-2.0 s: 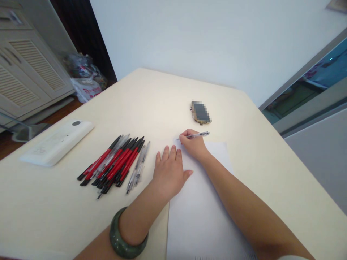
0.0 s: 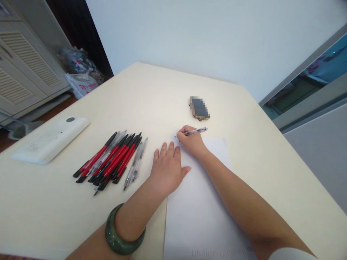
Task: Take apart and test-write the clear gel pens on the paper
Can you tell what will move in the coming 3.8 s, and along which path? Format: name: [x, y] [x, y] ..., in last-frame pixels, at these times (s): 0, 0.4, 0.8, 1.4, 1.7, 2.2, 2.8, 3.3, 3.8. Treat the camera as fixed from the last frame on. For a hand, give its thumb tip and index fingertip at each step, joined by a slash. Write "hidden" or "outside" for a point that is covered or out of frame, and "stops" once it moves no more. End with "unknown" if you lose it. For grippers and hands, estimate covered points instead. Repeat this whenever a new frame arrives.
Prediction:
clear gel pen: [191, 133] [192, 133] [200, 131] [238, 154] [250, 159] [256, 158] [255, 156] [236, 156] [240, 142]
right hand: [181, 134]/[180, 137] [182, 134]/[182, 137] [187, 130]/[187, 133] [241, 142]/[226, 145] [253, 140]/[242, 143] [285, 144]/[264, 156] [289, 145]/[258, 154] [241, 145]/[237, 146] [243, 146]/[238, 142]

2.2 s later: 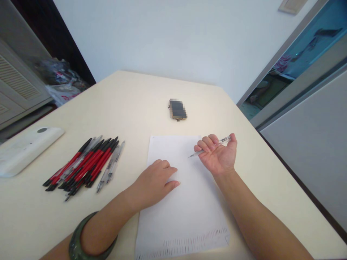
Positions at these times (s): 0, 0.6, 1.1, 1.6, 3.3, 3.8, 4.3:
clear gel pen: [210, 147] [209, 146] [196, 148] [203, 136] [238, 145] stops
clear gel pen (barrel with clicker): [115, 162] [115, 162] [115, 162] [115, 162] [115, 162] [123, 165] [134, 142]
left hand: [179, 182]/[178, 175] [178, 182]/[179, 175] [178, 183]/[179, 174] [178, 181]/[179, 172] [178, 187]/[176, 176] [175, 182]/[179, 161] [177, 188]/[177, 173]
right hand: [234, 134]/[219, 146] [237, 134]/[215, 145] [204, 139]/[202, 140] [209, 140]/[207, 137] [151, 148]/[150, 151] [120, 150]/[125, 148] [135, 129]/[137, 125]

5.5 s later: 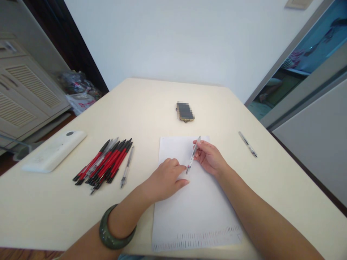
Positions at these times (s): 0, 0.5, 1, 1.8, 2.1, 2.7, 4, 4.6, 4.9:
clear gel pen (barrel with clicker): [193, 155] [189, 154] [187, 167] [182, 172] [182, 171] [180, 173] [179, 169] [179, 169] [179, 172]
left hand: [188, 181]/[188, 171] [183, 169]/[178, 174] [185, 162]/[187, 159] [169, 148]/[174, 151] [169, 149]/[173, 152] [169, 148]/[174, 150] [175, 153]/[182, 152] [177, 155]/[182, 158] [175, 152]/[175, 157]
right hand: [199, 143]/[195, 143] [197, 145]/[194, 145] [191, 153]/[185, 154] [180, 166]/[177, 176] [177, 171]/[184, 173] [180, 164]/[174, 175] [180, 164]/[176, 169] [179, 166]/[178, 171] [177, 170]/[179, 168]

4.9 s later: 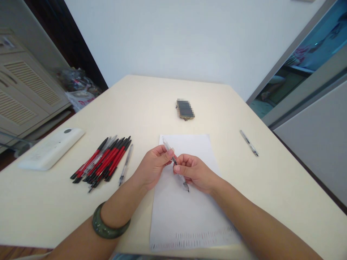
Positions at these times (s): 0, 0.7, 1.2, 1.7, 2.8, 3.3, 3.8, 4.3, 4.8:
clear gel pen (barrel with clicker): [178, 170] [181, 178] [180, 180] [189, 169] [176, 182] [177, 184] [185, 216] [185, 209] [184, 199]
clear pen grip section: [167, 146] [167, 143] [158, 140] [161, 149] [162, 155] stops
black ink refill: hidden hidden [170, 162] [184, 148] [182, 155] [183, 161] [190, 183] [188, 175] [186, 170]
small pen spring: hidden hidden hidden hidden hidden [187, 151] [177, 156] [165, 157] [165, 157]
left hand: [174, 151]/[174, 156] [169, 147]/[175, 148] [159, 141]/[164, 139] [168, 155]/[165, 145] [186, 171]/[191, 159] [186, 169]/[188, 171] [194, 192]/[191, 198] [195, 185]/[189, 191] [193, 179]/[190, 184]
right hand: [176, 169]/[178, 166] [177, 167]/[173, 171] [176, 171]/[171, 173] [187, 156]/[184, 160] [181, 163]/[182, 169] [188, 153]/[189, 158] [180, 159]/[184, 162] [183, 150]/[186, 157] [189, 161]/[191, 166]

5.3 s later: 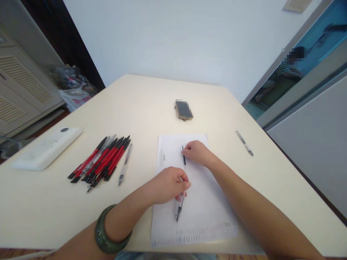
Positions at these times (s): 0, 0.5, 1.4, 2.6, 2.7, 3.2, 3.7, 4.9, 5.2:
clear gel pen (barrel with clicker): [181, 204] [184, 185] [203, 156] [202, 157] [202, 157] [202, 157] [202, 157] [202, 157] [209, 158]
left hand: [192, 184]/[189, 188] [188, 165]/[184, 170] [200, 216]/[203, 200] [193, 223]/[197, 197] [189, 222]/[193, 192] [182, 226]/[191, 195] [195, 201]/[186, 196] [188, 200]/[189, 190] [194, 195]/[190, 179]
right hand: [184, 152]/[188, 156] [189, 167]/[192, 173] [205, 158]/[211, 162] [216, 147]/[219, 154] [216, 147]/[218, 153] [215, 147]/[217, 152] [213, 146]/[215, 152] [200, 155]/[204, 157] [208, 155]/[211, 159]

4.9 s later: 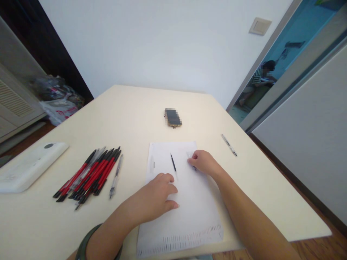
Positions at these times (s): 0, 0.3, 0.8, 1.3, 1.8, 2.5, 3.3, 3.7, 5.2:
clear gel pen (barrel with clicker): [192, 162] [197, 163] [174, 176] [172, 181] [174, 178] [174, 177] [169, 187] stops
black ink refill: [175, 167] [175, 167] [175, 167] [178, 163] [190, 154] [185, 161] [180, 178] stops
left hand: [179, 205]/[180, 196] [184, 199]/[181, 184] [175, 180]/[170, 189] [177, 182]/[170, 192] [177, 181]/[170, 191] [177, 180]/[170, 191] [176, 187]/[167, 196] stops
right hand: [190, 160]/[194, 162] [195, 160]/[199, 163] [182, 176]/[181, 179] [182, 166]/[182, 167] [192, 158]/[190, 158] [186, 160]/[186, 161] [168, 163]/[166, 164] [157, 164]/[156, 163] [173, 167]/[172, 170]

